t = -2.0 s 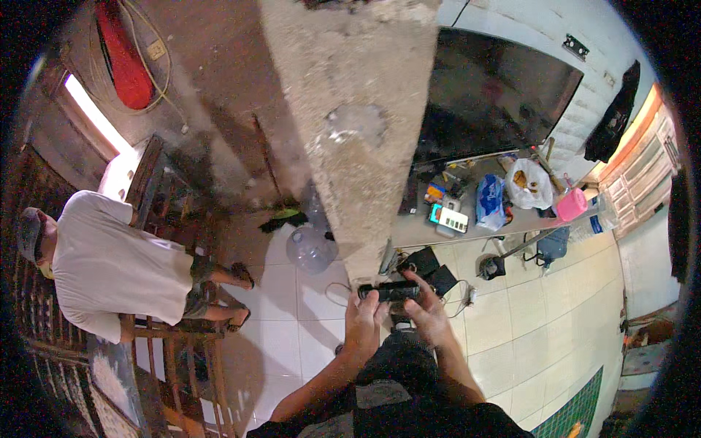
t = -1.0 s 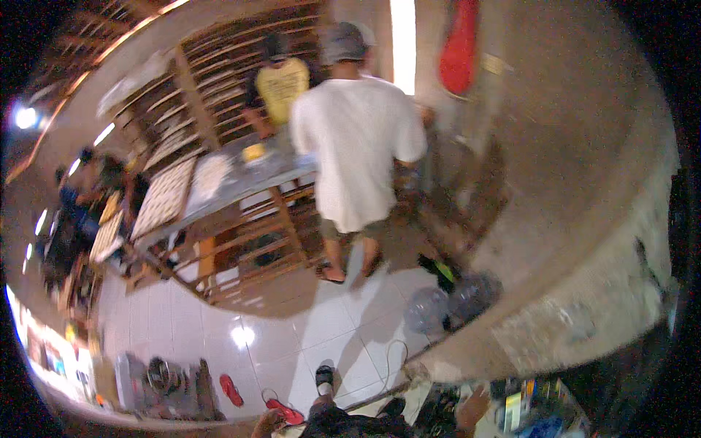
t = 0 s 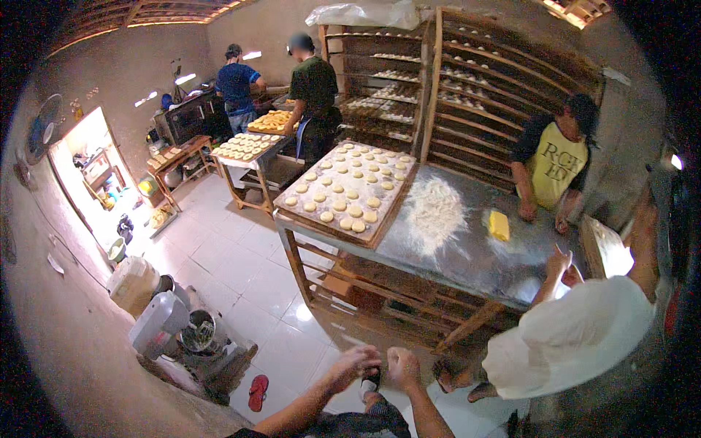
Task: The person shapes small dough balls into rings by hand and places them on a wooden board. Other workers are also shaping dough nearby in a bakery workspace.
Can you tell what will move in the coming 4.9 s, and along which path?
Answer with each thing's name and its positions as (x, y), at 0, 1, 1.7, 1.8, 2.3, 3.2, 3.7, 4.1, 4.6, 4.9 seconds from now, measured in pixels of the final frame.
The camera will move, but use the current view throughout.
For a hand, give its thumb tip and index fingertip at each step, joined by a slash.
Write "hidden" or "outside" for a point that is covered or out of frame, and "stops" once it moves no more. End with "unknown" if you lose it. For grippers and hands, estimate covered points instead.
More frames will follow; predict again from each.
pale dough piece: hidden (373, 232) (435, 233) (439, 224) (438, 216) (409, 212) (418, 203) (439, 200) (391, 214) (360, 224)
pale dough piece: hidden (363, 214) (423, 217) stops
left hand: (364, 352)/(374, 349) (360, 225)/(367, 219) (425, 227)/(425, 223) (432, 227)/(431, 226) (434, 222)/(434, 214) (402, 207)/(402, 208) (415, 202)/(416, 204) (433, 197)/(432, 196) (394, 202)/(391, 204) (359, 211)/(354, 206)
right hand: (391, 354)/(389, 348) (375, 239)/(375, 234) (441, 237)/(443, 232) (440, 231)/(442, 228) (441, 224)/(446, 207) (412, 203)/(411, 206) (423, 197)/(429, 198) (442, 195)/(440, 201) (396, 211)/(391, 218) (371, 226)/(383, 225)

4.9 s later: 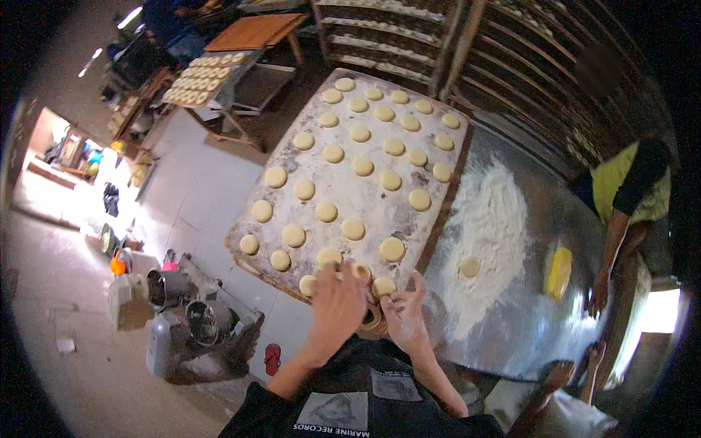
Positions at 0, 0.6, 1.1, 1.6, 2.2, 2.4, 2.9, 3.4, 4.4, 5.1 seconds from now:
pale dough piece: (383, 287) (383, 287) (385, 288) (403, 285) (476, 291) (474, 294) (456, 303) (404, 286) (386, 278) (386, 278)
pale dough piece: (359, 273) (359, 273) (361, 272) (364, 275) hidden hidden hidden (463, 284) stops
left hand: (364, 285)/(354, 267) (359, 301)/(363, 277) (355, 295)/(364, 274) (361, 288)/(370, 272) (463, 298)/(464, 284) (475, 306)/(474, 290) (455, 298)/(459, 275) (403, 268)/(405, 256) (385, 245)/(381, 219) (352, 235)/(353, 213)
right hand: (384, 306)/(404, 282) (376, 310)/(404, 292) (379, 309)/(401, 291) (407, 292)/(420, 277) (475, 297)/(486, 289) (472, 295)/(486, 278) (479, 289)/(471, 271) (405, 295)/(411, 257) (408, 270)/(442, 256) (392, 258)/(406, 245)

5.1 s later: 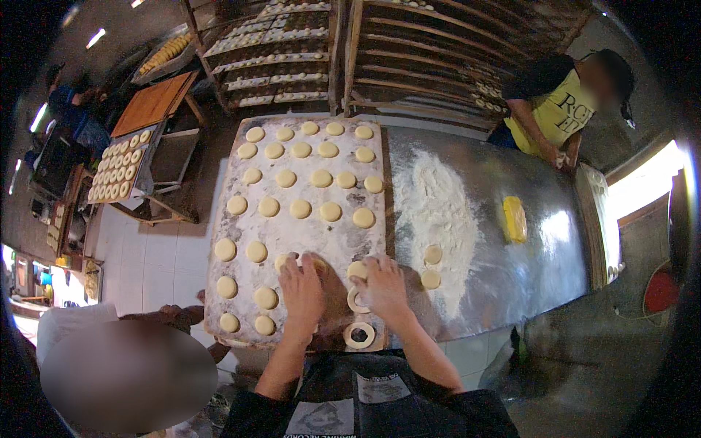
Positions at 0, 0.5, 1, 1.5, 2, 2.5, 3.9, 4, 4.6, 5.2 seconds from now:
pale dough piece: (358, 270) (435, 256) (463, 259) (450, 251) (419, 258) (387, 264) (363, 260) stops
pale dough piece: (315, 264) (397, 250) hidden hidden hidden (432, 281) hidden hidden (445, 279) (458, 284)
left hand: (316, 275)/(309, 255) (395, 255)/(396, 242) (456, 265)/(448, 256) (443, 253)/(453, 233) (415, 260)/(402, 250) (379, 251)/(376, 245) (354, 261)/(337, 236) (355, 260)/(338, 236) (441, 284)/(433, 277) (453, 281)/(447, 264)
right hand: (361, 279)/(368, 263) (439, 263)/(443, 244) (461, 266)/(467, 252) (443, 256)/(437, 229) (433, 243)/(411, 235) (397, 251)/(391, 233) (394, 271)/(407, 248) (405, 273)/(417, 254) (440, 287)/(450, 258) (469, 265)/(448, 254)

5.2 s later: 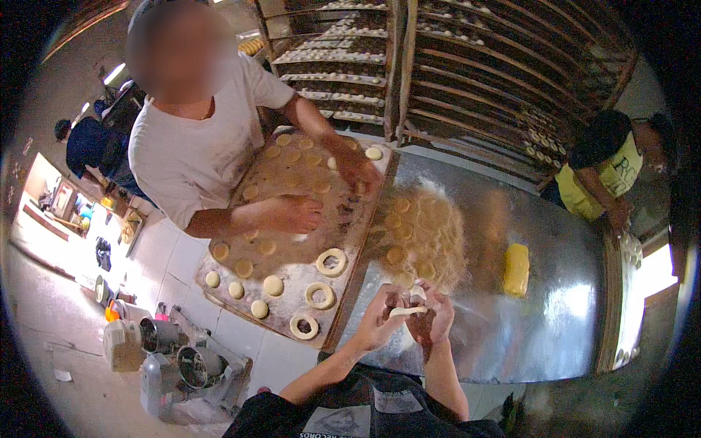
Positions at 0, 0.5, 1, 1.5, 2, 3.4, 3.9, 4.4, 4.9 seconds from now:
pale dough piece: hidden hidden hidden hidden hidden (428, 312) (401, 321) (331, 321) (288, 297)
pale dough piece: (407, 311) (356, 295) (304, 267) (298, 253) stops
left hand: (404, 307)/(403, 288) (347, 282)/(347, 273) (304, 255)/(307, 251) (302, 223)/(293, 211) (282, 259)/(283, 236) (427, 320)/(424, 308) (401, 321)/(405, 300) (330, 314)/(324, 294) (291, 280)/(294, 276)
right hand: (431, 297)/(415, 282) (369, 283)/(358, 264) (314, 262)/(324, 242) (315, 230)/(345, 211) (306, 265)/(320, 244) (440, 296)/(437, 291) (429, 303)/(414, 293) (332, 304)/(330, 279) (290, 281)/(304, 262)

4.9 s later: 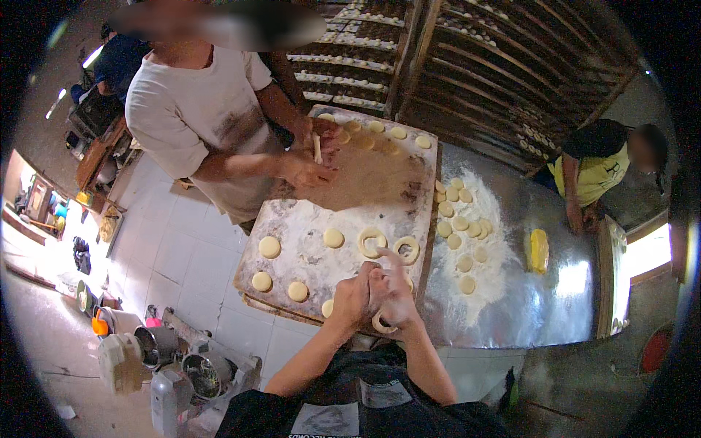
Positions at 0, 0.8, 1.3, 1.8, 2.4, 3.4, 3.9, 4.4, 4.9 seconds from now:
pale dough piece: (380, 291) (365, 271) (362, 277) stops
pale dough piece: (330, 309) (330, 309) (331, 309) (469, 290) (503, 288) (441, 309) (382, 312) (367, 306) (354, 309)
pale dough piece: (297, 291) (297, 291) (297, 292) (444, 295) hidden (478, 296) stops
left hand: (378, 273)/(377, 269) (353, 267)/(341, 242) (297, 298)/(290, 284) (434, 303)/(439, 292) (490, 294)/(486, 288) (430, 293)/(418, 279) (369, 295)/(368, 287) (364, 284)/(357, 282) (340, 304)/(328, 283)
right hand: (386, 274)/(385, 252) (372, 273)/(391, 236) (335, 316)/(335, 303) (459, 295)/(461, 287) (491, 293)/(499, 281) (446, 293)/(438, 265) (371, 303)/(376, 280) (365, 289)/(374, 268) (363, 306)/(380, 274)

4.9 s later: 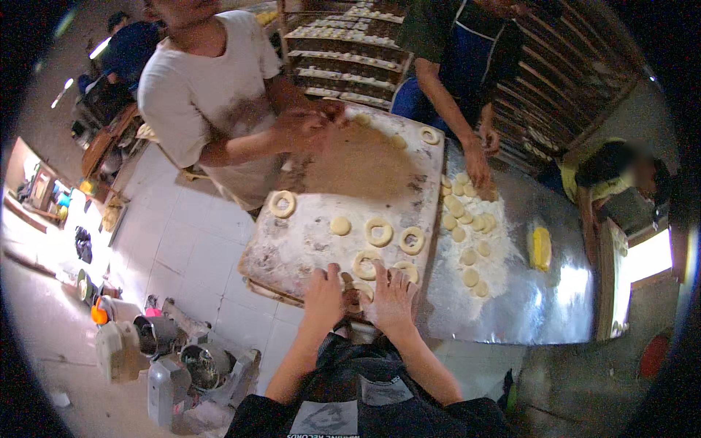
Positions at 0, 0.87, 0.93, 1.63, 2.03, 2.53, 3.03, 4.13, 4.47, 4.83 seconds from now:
pale dough piece: (481, 289) (489, 296) (490, 294) (486, 296) (435, 297) (365, 296) (312, 287) (321, 285) stops
left hand: (345, 293)/(333, 271) (490, 298)/(484, 290) (490, 299)/(487, 288) (473, 285)/(467, 272) (426, 288)/(423, 279) (345, 281)/(345, 277) (308, 259)/(289, 242) (313, 287)/(296, 260) (314, 285)/(291, 258) (442, 287)/(435, 277)
right hand: (367, 295)/(385, 263) (483, 299)/(492, 285) (486, 294)/(496, 279) (489, 280)/(475, 263) (435, 287)/(425, 269) (359, 287)/(356, 259) (335, 260)/(354, 222) (405, 283)/(417, 254) (479, 282)/(486, 268) (458, 282)/(463, 270)

